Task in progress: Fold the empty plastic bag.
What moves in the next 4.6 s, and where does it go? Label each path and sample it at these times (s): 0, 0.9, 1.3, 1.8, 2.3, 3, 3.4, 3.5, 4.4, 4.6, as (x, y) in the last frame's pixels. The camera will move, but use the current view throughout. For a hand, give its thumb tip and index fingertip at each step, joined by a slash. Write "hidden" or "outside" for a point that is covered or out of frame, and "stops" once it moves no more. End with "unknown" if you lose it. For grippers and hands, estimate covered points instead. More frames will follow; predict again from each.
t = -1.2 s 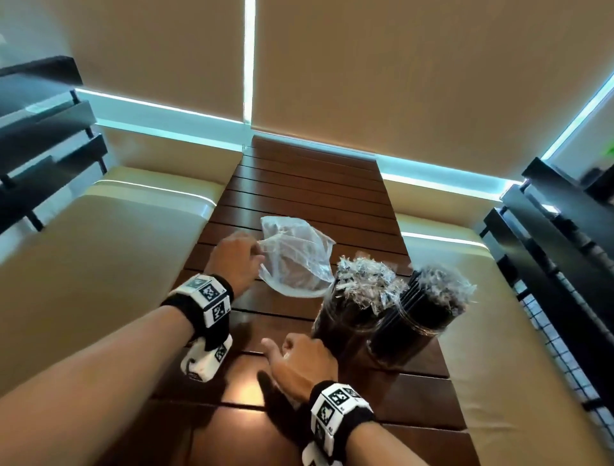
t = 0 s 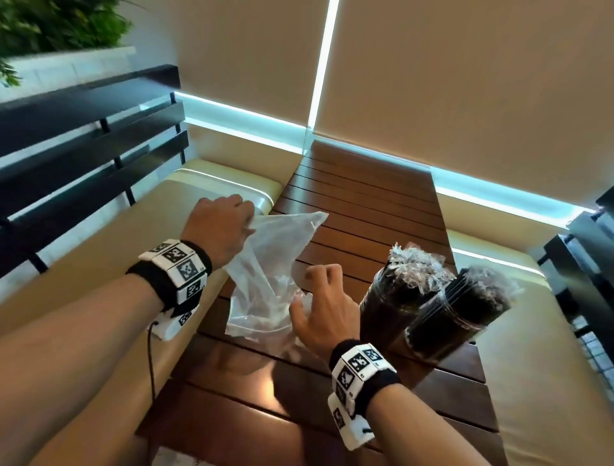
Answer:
clear plastic zip bag: (269, 277) (292, 310) (284, 312) (282, 330) (284, 308) (280, 302) (282, 307) (281, 307) (282, 298) (283, 311)
small folded plastic wrapper: hidden (341, 409) (326, 414) (340, 420) (319, 406) (340, 399) (330, 387) (330, 385) stops
left hand: (252, 228)/(244, 221) (272, 346)/(259, 343) (253, 266)/(242, 280) (232, 281)/(238, 278) (274, 366)/(292, 333) (241, 336)/(228, 346) (233, 337)/(244, 318) (235, 348)/(255, 338) (225, 329)/(242, 324) (236, 324)/(236, 319)
right hand: (293, 300)/(303, 279) (319, 373)/(316, 354) (289, 382)/(294, 376) (301, 397)/(283, 355) (286, 368)/(288, 331) (325, 353)/(331, 355) (320, 349)/(323, 348) (320, 345)/(324, 334) (313, 337)/(318, 344) (317, 333)/(322, 337)

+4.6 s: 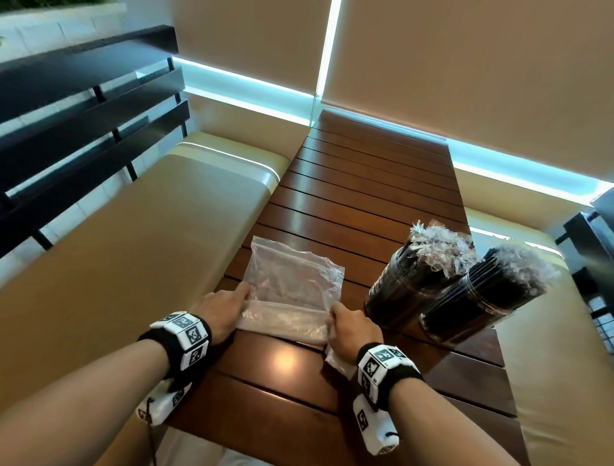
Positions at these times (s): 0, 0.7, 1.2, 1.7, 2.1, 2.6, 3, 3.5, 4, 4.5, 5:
clear plastic zip bag: (292, 291) (291, 293) (285, 309) (291, 306) (290, 319) (292, 321) (286, 297) (286, 295) (291, 306) (310, 291) (341, 289)
small folded plastic wrapper: (339, 363) (354, 388) (341, 370) (345, 383) (341, 373) (338, 369) (321, 356) (314, 345) (314, 345) (320, 338) hidden
left hand: (243, 305)/(243, 300) (245, 322)/(247, 320) (239, 303)/(243, 291) (242, 307)/(255, 304) (250, 305)/(250, 290) (272, 342)/(269, 309) (270, 292)/(277, 282) (270, 306)/(286, 291) (284, 299)/(289, 295) (316, 293)/(309, 278) (335, 288)/(341, 284)
right hand: (328, 314)/(333, 318) (324, 349)/(328, 330) (325, 324)/(331, 311) (324, 332)/(322, 327) (325, 326)/(338, 307) (319, 324)/(327, 329) (298, 315)/(301, 293) (289, 299)/(296, 304) (309, 293)/(304, 305) (326, 280)/(319, 296) (384, 234)/(362, 256)

